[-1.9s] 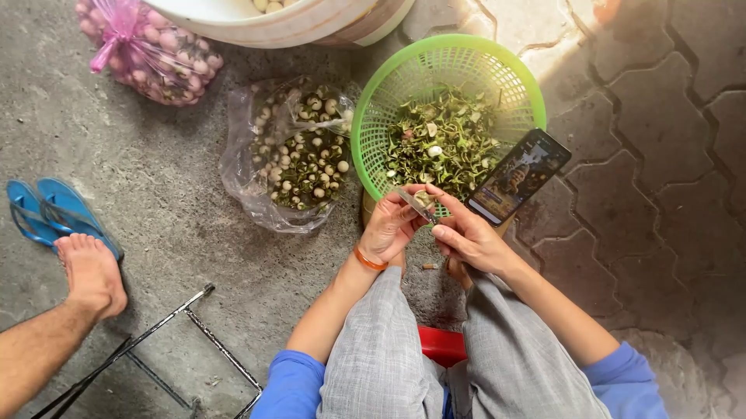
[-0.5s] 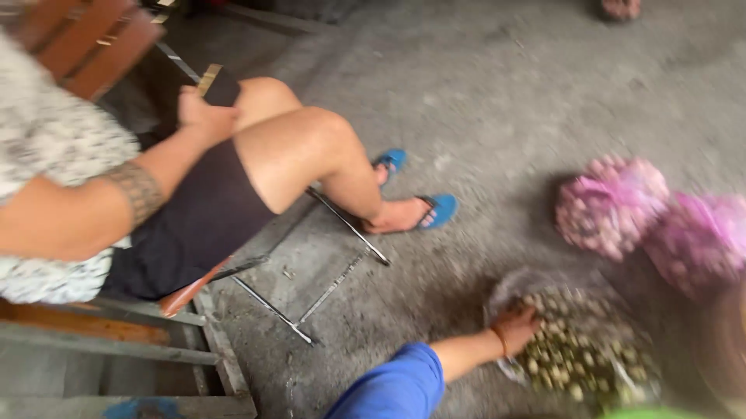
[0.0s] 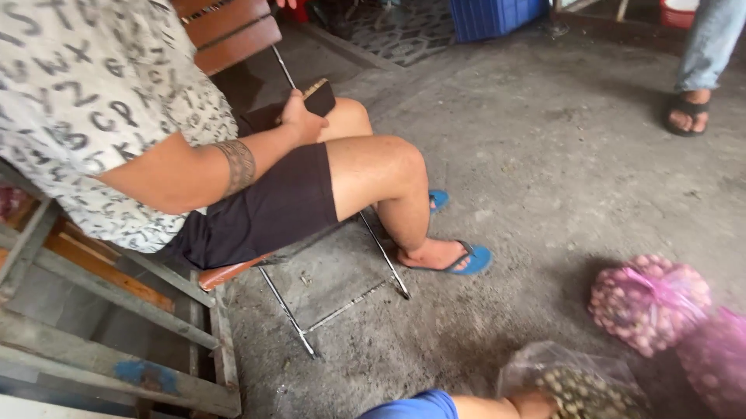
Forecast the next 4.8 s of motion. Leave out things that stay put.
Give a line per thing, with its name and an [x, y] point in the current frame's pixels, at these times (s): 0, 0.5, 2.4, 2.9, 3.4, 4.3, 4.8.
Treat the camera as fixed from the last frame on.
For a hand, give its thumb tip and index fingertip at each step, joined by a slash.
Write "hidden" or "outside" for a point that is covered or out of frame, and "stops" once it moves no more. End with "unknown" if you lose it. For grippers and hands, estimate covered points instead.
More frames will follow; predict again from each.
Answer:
left hand: [371, 258]/[387, 234] outside [521, 387]/[540, 380] [533, 384]/[523, 376] outside outside outside

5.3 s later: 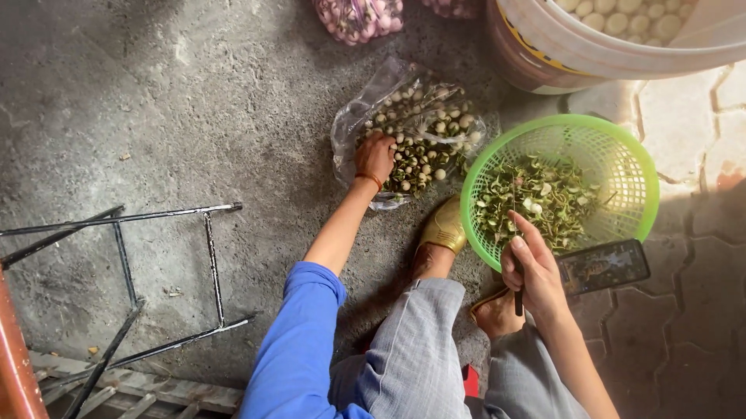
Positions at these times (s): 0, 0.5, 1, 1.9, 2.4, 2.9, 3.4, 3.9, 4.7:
small knife with dark handle: [518, 247] [466, 230] [487, 249] [516, 247] [525, 234] [522, 228] [479, 231] [492, 245] [544, 263]
handful of small white eggplants: [463, 223] [447, 226] [469, 257] [496, 235] [457, 235] [453, 233] [448, 230] [467, 249] hidden
left hand: [392, 149]/[394, 143] [451, 209]/[457, 201] [470, 243]/[474, 237] [498, 218]/[507, 217] [459, 213]/[478, 215] [403, 137]/[396, 135] [459, 212]/[467, 202] [474, 239]/[476, 231] unknown
right hand: [517, 239]/[512, 212] [473, 251]/[479, 203] [497, 266]/[501, 241] [519, 263]/[535, 216] [529, 239]/[518, 204] [524, 228]/[514, 204] [485, 250]/[483, 209] [499, 263]/[502, 232] [550, 245]/[567, 212]

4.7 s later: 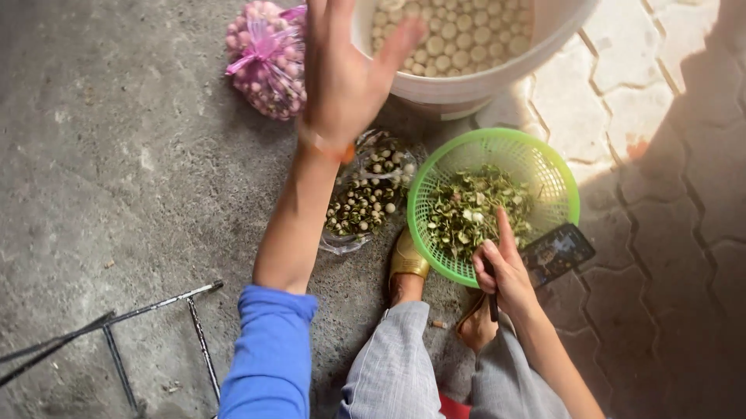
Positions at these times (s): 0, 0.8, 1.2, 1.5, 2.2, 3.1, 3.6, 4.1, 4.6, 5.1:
small knife with dark handle: [491, 258] [478, 255] [456, 275] [447, 245] [466, 258] [456, 269] [458, 260] [449, 256] [447, 256] [452, 259]
handful of small white eggplants: hidden hidden [391, 205] [445, 238] [449, 237] [378, 195] [443, 242] [440, 253] [439, 245] [439, 246]
right hand: [487, 241]/[498, 207] [473, 238]/[467, 216] [447, 244]/[443, 215] [455, 257]/[448, 223] [473, 255]/[461, 227] [444, 248]/[442, 218] [464, 271]/[457, 230] [454, 268]/[454, 236] [455, 275]/[446, 238] [463, 267]/[449, 236]

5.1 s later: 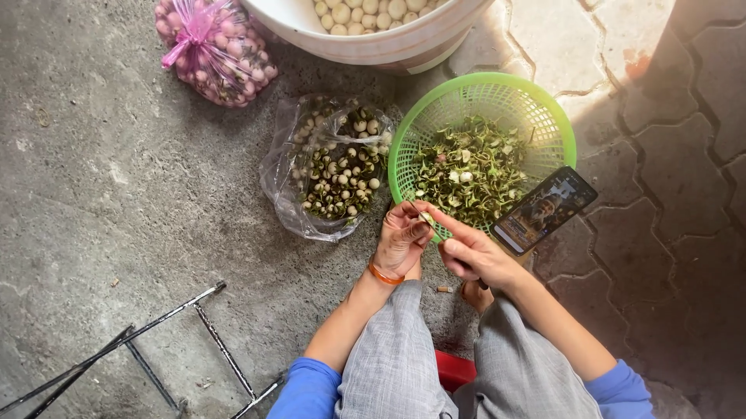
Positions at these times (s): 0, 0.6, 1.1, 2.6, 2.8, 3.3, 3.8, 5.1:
small knife with dark handle: [437, 233] [464, 206] [431, 226] [472, 215] [469, 210] [438, 234] [443, 223] [466, 199]
handful of small white eggplants: [424, 219] [398, 208] [378, 200] hidden hidden [418, 220] hidden hidden
left hand: [426, 223]/[423, 209] [354, 174]/[349, 165] [382, 196]/[379, 180] [345, 163]/[344, 156] [340, 165]/[338, 162] [423, 222]/[421, 210] [440, 225]/[445, 218] [341, 165]/[341, 157]
right hand: [450, 240]/[431, 208] [462, 205]/[461, 177] [430, 224]/[425, 185] [472, 205]/[481, 166] [463, 205]/[472, 170] [442, 240]/[429, 203] [456, 240]/[449, 219] [463, 200]/[452, 174]

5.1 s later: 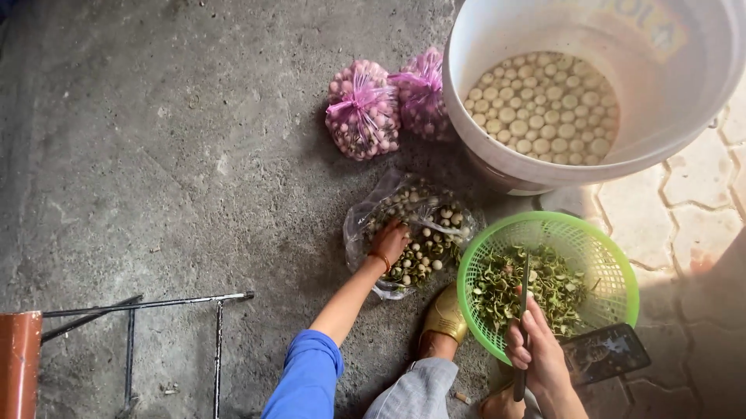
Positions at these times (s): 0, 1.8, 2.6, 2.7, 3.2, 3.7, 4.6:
small knife with dark handle: [523, 317] [500, 313] [540, 328] [540, 337] [524, 309] [502, 327] [512, 334]
handful of small white eggplants: hidden [478, 318] [446, 315] [428, 287] [452, 298] [481, 313] [485, 339]
left hand: [405, 239]/[408, 233] [506, 328]/[506, 324] [455, 297]/[457, 301] [440, 273]/[438, 273] [417, 229]/[421, 222] [487, 302]/[491, 291] [492, 318]/[501, 321]
right hand: [522, 316]/[515, 289] [506, 331]/[502, 311] [550, 327]/[550, 294] [546, 324]/[554, 295] [527, 307]/[530, 279] [508, 340]/[506, 292] [515, 354]/[512, 320]

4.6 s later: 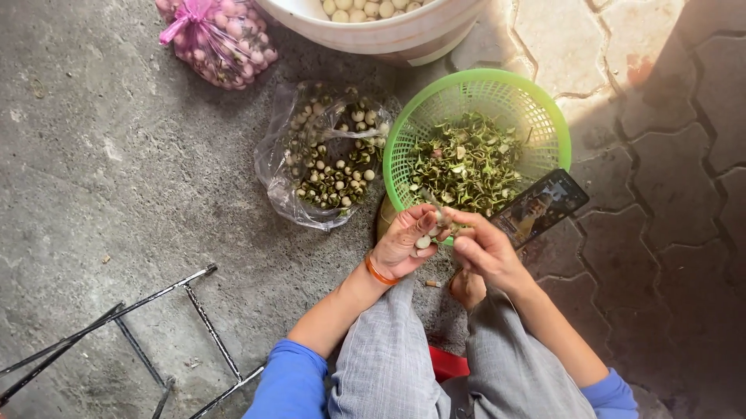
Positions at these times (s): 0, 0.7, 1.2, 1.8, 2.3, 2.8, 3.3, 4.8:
small knife with dark handle: [449, 226] [483, 215] [464, 198] [481, 200] [451, 241] [425, 225] [451, 206] hidden
small round white eggplant: hidden hidden hidden hidden [366, 180] [428, 218] [418, 214] hidden
left hand: [429, 215]/[442, 213] outside [341, 152]/[345, 137] [315, 135]/[319, 145] [365, 185]/[360, 170] [426, 222]/[427, 204] [411, 216]/[419, 199] [387, 241]/[376, 212]
right hand: [456, 245]/[445, 211] [486, 208]/[460, 202] [452, 185]/[448, 165] [481, 182]/[482, 157] [449, 225]/[439, 189] [433, 241]/[426, 204] [458, 212]/[446, 186] [363, 281]/[344, 217]

